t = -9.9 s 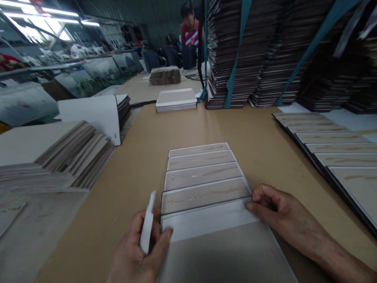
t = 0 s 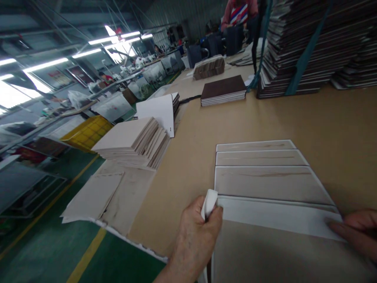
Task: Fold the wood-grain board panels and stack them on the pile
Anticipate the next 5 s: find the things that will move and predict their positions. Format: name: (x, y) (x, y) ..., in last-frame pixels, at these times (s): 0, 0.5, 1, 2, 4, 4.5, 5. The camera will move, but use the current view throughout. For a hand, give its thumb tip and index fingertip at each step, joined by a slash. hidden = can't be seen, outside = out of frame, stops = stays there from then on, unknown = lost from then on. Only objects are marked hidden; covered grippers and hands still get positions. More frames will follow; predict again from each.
wood-grain board panel: (283, 252) (288, 247) (282, 244) outside (243, 91) (216, 82) (215, 85)
bunch of white strips: (209, 204) (208, 203) (206, 206) (201, 213) (197, 169) (198, 144) (202, 144)
single white strip: (274, 217) (267, 213) (264, 212) (272, 214) (246, 114) hidden hidden
left hand: (219, 207)/(216, 218) (227, 204)/(219, 213) unknown

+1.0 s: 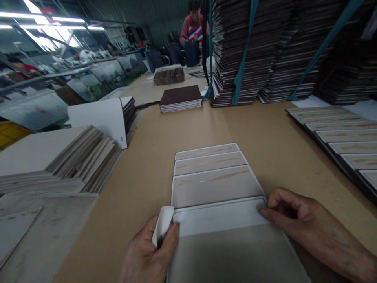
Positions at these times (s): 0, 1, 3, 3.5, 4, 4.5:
wood-grain board panel: (230, 250) outside (178, 104) (172, 91) (173, 93) (170, 93)
bunch of white strips: (160, 230) (154, 240) (153, 186) (153, 156) (158, 156) (159, 156)
single white strip: (219, 218) (224, 219) (196, 124) hidden hidden hidden
right hand: (262, 208)/(274, 218) (273, 220)/(263, 207) (228, 122)/(205, 112) (179, 100)/(178, 94) (180, 105)/(178, 100) (177, 107)/(177, 102)

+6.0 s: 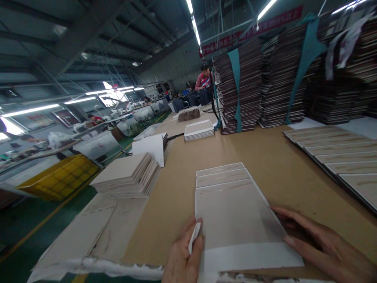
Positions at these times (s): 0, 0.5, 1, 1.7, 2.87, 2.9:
wood-grain board panel: (239, 222) (236, 223) (229, 227) stops
bunch of white strips: (194, 237) (202, 239) (214, 242) (232, 244) (252, 263) (252, 264)

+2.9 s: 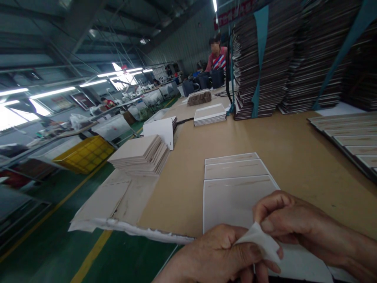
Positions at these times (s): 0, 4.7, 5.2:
wood-grain board panel: (243, 208) (237, 188) (240, 197)
bunch of white strips: (259, 242) (196, 183) (196, 182)
left hand: (266, 250)/(281, 270) (210, 180)/(201, 182) unknown
right hand: (264, 231)/(261, 240) (266, 179)/(270, 173) (264, 177)/(269, 172)

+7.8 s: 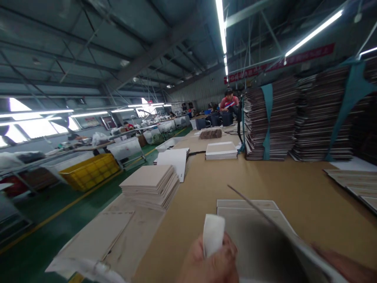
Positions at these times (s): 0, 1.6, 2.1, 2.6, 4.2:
wood-grain board panel: (247, 232) (247, 232) (247, 232) (265, 254) (285, 280)
bunch of white strips: (213, 234) hidden (204, 213) (208, 247) outside

